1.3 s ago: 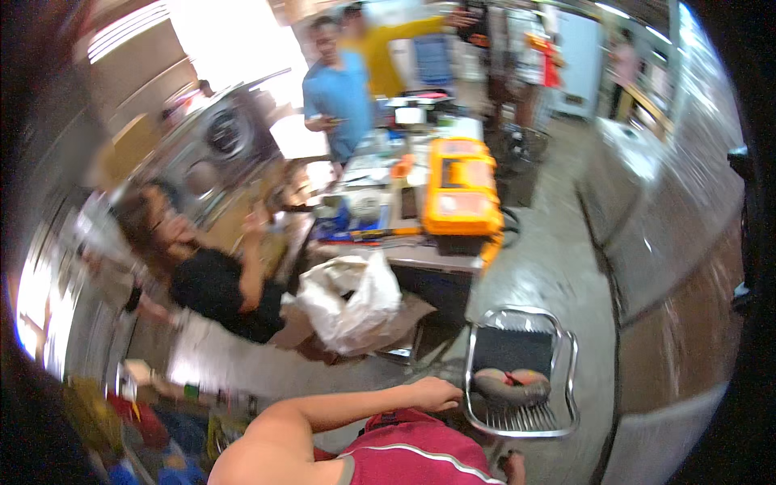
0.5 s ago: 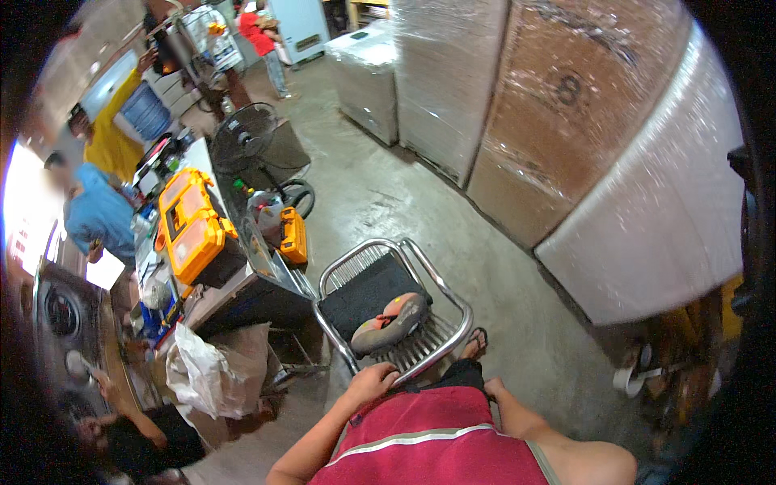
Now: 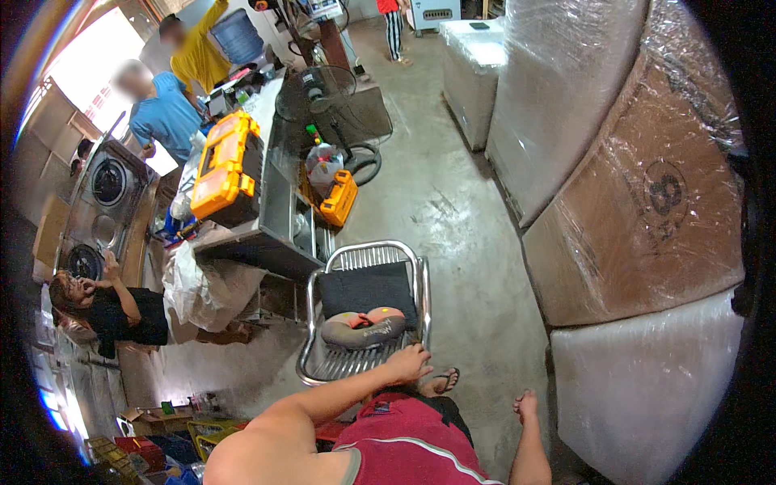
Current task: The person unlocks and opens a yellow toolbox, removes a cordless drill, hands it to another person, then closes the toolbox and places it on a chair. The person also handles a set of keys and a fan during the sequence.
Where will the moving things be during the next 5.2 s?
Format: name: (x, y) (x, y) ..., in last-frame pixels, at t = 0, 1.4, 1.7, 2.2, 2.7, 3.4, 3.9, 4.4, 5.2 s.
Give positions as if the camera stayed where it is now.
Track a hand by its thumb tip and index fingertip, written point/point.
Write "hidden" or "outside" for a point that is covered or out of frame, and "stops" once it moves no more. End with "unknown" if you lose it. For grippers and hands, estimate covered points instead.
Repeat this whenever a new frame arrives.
yellow INGCO drill case: (339, 198) (339, 198) (339, 198) (339, 198) (342, 200) (342, 199) (294, 119) (227, 154) (213, 151)
left hand: (432, 369)/(428, 357) (457, 208)/(450, 208) (411, 196)/(404, 202) (368, 188)/(362, 194) (349, 209)/(336, 203) (354, 201)/(335, 204) (311, 121)/(268, 146) (240, 151)/(241, 166) (217, 158)/(199, 159)
right hand: (525, 391)/(520, 392) (531, 235)/(530, 235) (496, 184)/(498, 186) (457, 161)/(462, 165) (449, 183)/(451, 180) (449, 170)/(438, 170) (355, 152)/(363, 167) (219, 120)/(228, 120) (222, 97)/(219, 97)

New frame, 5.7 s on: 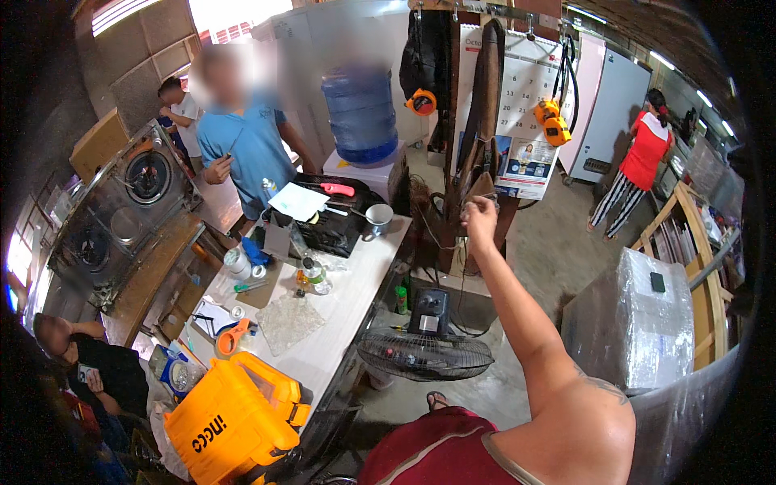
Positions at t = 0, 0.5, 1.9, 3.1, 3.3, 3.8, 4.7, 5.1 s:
brown leather shoulder bag: (480, 188) (462, 204) (468, 207) (457, 209) (466, 205) (473, 197) (464, 204) (469, 210)
left hand: outside (376, 373)/(368, 360) (479, 227)/(479, 208) (475, 263)/(454, 250) (480, 237)/(465, 232) (474, 236)/(469, 234) (462, 240)/(459, 241) (470, 252)/(470, 246)
right hand: (468, 202)/(472, 197) (480, 204)/(484, 198) (490, 197)/(492, 200) (477, 238)/(466, 240) (480, 237)/(467, 238) (500, 230)/(488, 231) (490, 238)/(483, 236) (485, 242)/(472, 240)

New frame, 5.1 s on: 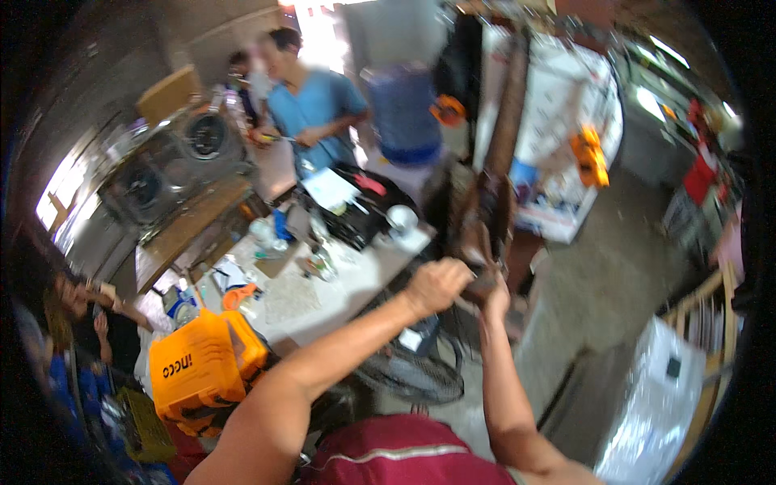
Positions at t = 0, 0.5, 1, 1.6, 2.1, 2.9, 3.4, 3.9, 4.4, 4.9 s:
brown leather shoulder bag: (481, 236) (483, 247) (477, 244) (493, 244) (405, 297) stops
bunch of keys on a carabiner: hidden (477, 252) (469, 250) (384, 249) (264, 376) (209, 433) (202, 441) (200, 440) (203, 446) (207, 443)
left hand: (463, 281)/(465, 275) (460, 245)/(455, 242) (461, 230)/(459, 227) (348, 209)/(360, 212) (225, 366)/(234, 361) (186, 440)/(192, 440) (180, 438)/(189, 437) (197, 444)/(188, 433) (196, 442)/(192, 437) (200, 441)/(198, 438)
right hand: (498, 272)/(487, 267) (498, 278)/(488, 275) (482, 274)/(471, 274) (514, 288)/(504, 289) (295, 384)/(286, 358) (219, 421)/(220, 422) (204, 420)/(206, 424) (201, 421)/(202, 424) (208, 445)/(206, 439) (206, 430)/(215, 431)

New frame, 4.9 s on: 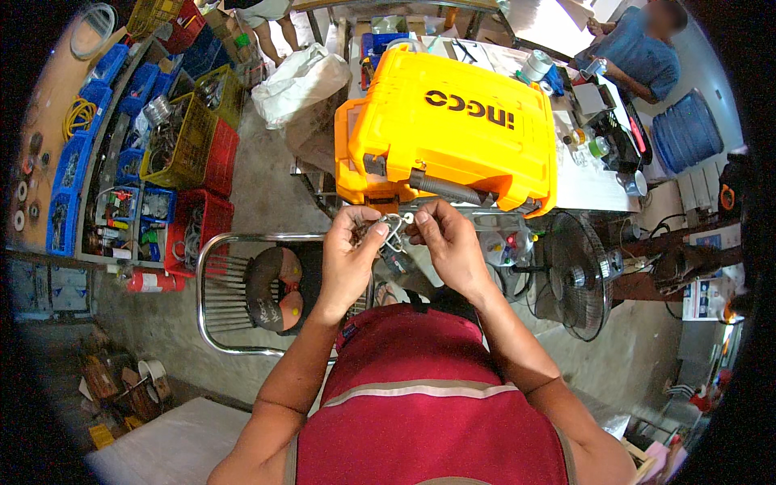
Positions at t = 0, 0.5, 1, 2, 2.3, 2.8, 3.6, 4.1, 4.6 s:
bunch of keys on a carabiner: (392, 232) (389, 238) (398, 249) (377, 226) (378, 224) (387, 225) (382, 229) stops
small brass padlock: (420, 166) (420, 166) (420, 166) (421, 180) (417, 180) (410, 179) (417, 180) (415, 180) (420, 175)
left hand: (383, 224)/(377, 216) (386, 242)/(385, 224) (397, 229)/(401, 235) (373, 207)/(378, 218) (373, 208)/(378, 220) (382, 210)/(387, 221) (378, 215)/(382, 225) stops
right hand: (417, 216)/(418, 222) (415, 222)/(421, 218) (408, 219)/(414, 218) (436, 177)/(428, 179) (432, 174)/(424, 179) (420, 176)/(416, 183) (419, 186)/(429, 185) (425, 186)/(432, 179) (430, 182)/(440, 177)

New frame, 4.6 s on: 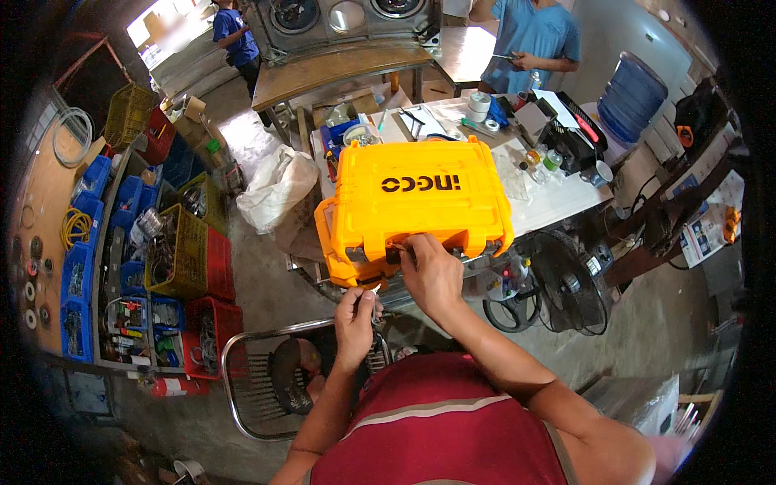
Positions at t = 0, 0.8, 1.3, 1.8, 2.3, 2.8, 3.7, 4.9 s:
bunch of keys on a carabiner: (376, 303) (372, 279) (382, 283) (383, 277) (387, 274) (387, 285) (391, 277) (388, 277)
small brass padlock: (399, 247) (388, 248) (389, 264) stops
left hand: (369, 292)/(375, 301) (368, 274)/(373, 281) (382, 278)/(382, 284) (382, 274)/(379, 279) (383, 270)/(376, 274) (378, 274)/(377, 273) (392, 272)/(383, 264) (384, 276)/(375, 265)
right hand: (405, 254)/(412, 247) (396, 260)/(395, 245) (395, 263)/(385, 251) (391, 261)/(383, 250) (391, 263)/(382, 250) stops

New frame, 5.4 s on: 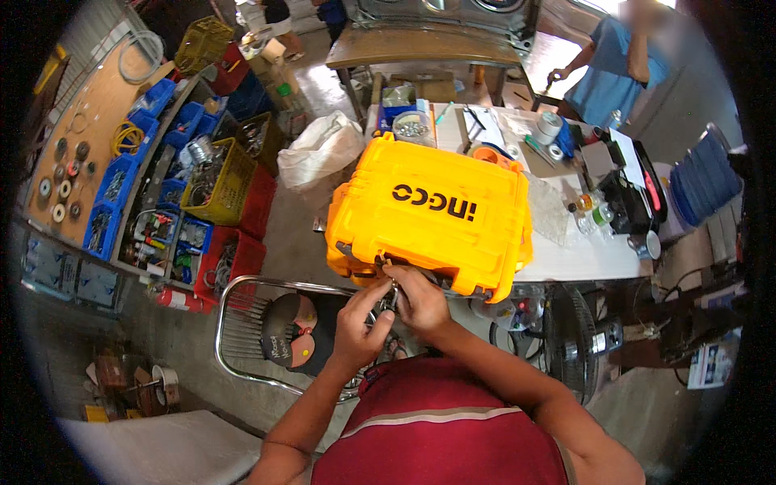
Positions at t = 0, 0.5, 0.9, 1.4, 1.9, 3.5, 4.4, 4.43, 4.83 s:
yellow INGCO drill case: (428, 218) (428, 218) (439, 216) (434, 215) (429, 215) (430, 194) (436, 200) stops
bunch of keys on a carabiner: (389, 301) (403, 276) (415, 328) (562, 267) (534, 249) hidden (539, 223) stops
small brass padlock: (394, 283) (402, 294) (410, 305) hidden hidden hidden hidden hidden hidden
left hand: (389, 312)/(385, 284) (362, 287)/(361, 270) (353, 261)/(365, 258) (351, 262)/(360, 274) (454, 291)/(469, 300) (382, 91)/(380, 102) (397, 201)/(400, 180) (398, 204)/(401, 184) (401, 210)/(403, 191)
right hand: (398, 290)/(388, 265) (403, 265)/(408, 257) (413, 312)/(418, 304) (578, 249)/(574, 251) (553, 248)/(551, 242) (535, 107)/(553, 103) (454, 214)/(471, 179) (454, 215)/(472, 180) (456, 211)/(481, 182)

